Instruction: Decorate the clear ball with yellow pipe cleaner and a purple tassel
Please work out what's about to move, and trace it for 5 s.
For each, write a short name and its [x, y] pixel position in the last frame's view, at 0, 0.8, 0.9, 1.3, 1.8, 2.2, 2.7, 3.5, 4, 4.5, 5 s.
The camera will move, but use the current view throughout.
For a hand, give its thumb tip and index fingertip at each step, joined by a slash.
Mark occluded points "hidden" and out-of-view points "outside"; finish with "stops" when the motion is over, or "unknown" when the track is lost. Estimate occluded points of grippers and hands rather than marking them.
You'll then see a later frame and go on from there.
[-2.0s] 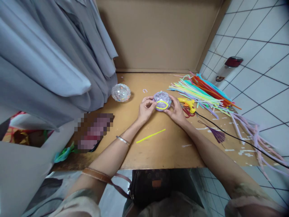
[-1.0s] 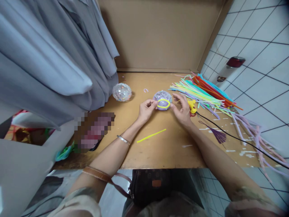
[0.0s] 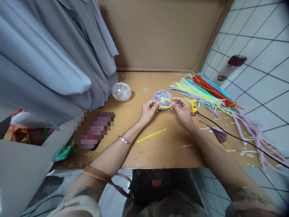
left hand: [162, 102]/[159, 106] [163, 103]/[161, 109] [163, 102]/[160, 108] [162, 101]/[159, 108] [161, 102]/[159, 108] [158, 99]/[159, 104] [162, 101]/[161, 104] [160, 96]/[159, 104] [161, 100]/[158, 106] [162, 101]/[159, 106] [164, 102]/[161, 105]

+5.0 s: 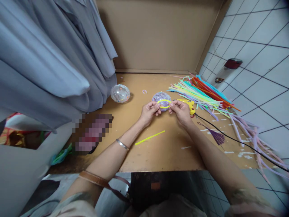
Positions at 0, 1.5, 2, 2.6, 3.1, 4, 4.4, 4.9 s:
yellow pipe cleaner loop: [164, 104] [170, 103] [167, 106] [163, 110] [163, 109] [159, 110] stops
left hand: [163, 104]/[160, 108] [159, 103]/[156, 95] [162, 108]/[158, 99] [160, 114]/[156, 96] [162, 113]/[160, 96] [164, 115]/[159, 93] [164, 116]/[159, 93] [163, 114]/[158, 93]
right hand: [167, 103]/[169, 105] [172, 101]/[169, 102] [171, 104]/[167, 104] [168, 109]/[165, 111] [168, 108]/[164, 108] [165, 109]/[162, 112] [165, 109]/[163, 112] [164, 107]/[166, 101]

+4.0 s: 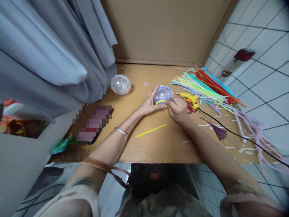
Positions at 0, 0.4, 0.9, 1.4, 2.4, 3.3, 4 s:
right hand: [167, 102]/[164, 105] [167, 102]/[165, 105] [166, 100]/[168, 94] [166, 100]/[168, 92] [167, 100]/[164, 95] [165, 102]/[161, 96] [165, 102]/[160, 97]

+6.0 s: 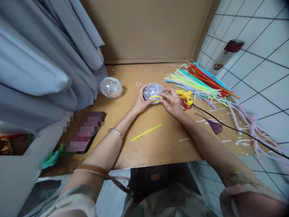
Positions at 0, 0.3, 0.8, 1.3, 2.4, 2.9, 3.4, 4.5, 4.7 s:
right hand: [159, 100]/[157, 95] [160, 98]/[162, 99] [162, 98]/[162, 98] [162, 97]/[163, 98] [162, 102]/[162, 103] stops

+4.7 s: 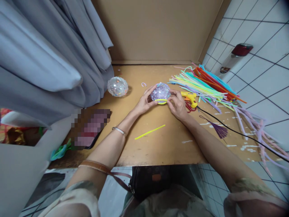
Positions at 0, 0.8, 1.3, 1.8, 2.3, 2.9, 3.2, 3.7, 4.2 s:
left hand: [158, 104]/[157, 86] [158, 104]/[158, 86] [159, 105]/[158, 87] [159, 104]/[157, 87] [160, 104]/[155, 89] [161, 103]/[156, 101] [162, 103]/[156, 102] [162, 102]/[156, 102] [164, 100]/[152, 102]
right hand: [167, 101]/[166, 102] [167, 101]/[167, 102] [167, 101]/[168, 100] [166, 101]/[169, 97] [166, 100]/[170, 96] [168, 99]/[173, 96] [168, 99]/[173, 96] [167, 99]/[173, 96] [165, 100]/[170, 96]

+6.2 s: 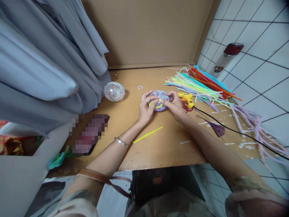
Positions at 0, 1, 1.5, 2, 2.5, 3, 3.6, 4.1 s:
clear ball with purple decoration: [159, 101] [159, 100] [159, 99] [158, 97] [155, 98] [154, 98] [151, 98] [150, 97]
yellow pipe cleaner loop: [156, 104] [157, 101] [155, 99] [152, 97] [150, 98] [148, 97] [144, 96] [143, 97]
yellow hot glue gun: [187, 98] [187, 98] [187, 98] [187, 98] [187, 98] [187, 98] [184, 96] [182, 84]
left hand: [158, 101]/[157, 99] [160, 104]/[159, 94] [159, 99]/[151, 90] [153, 91]/[149, 89] [152, 92]/[147, 90] [149, 92]/[146, 91] [145, 91]/[142, 90] [143, 91]/[141, 90]
right hand: [161, 101]/[168, 96] [161, 99]/[168, 96] [162, 97]/[169, 95] [159, 95]/[166, 93] [156, 96]/[164, 94] [166, 89]/[168, 93] [179, 97]/[188, 99] [178, 92]/[185, 87]

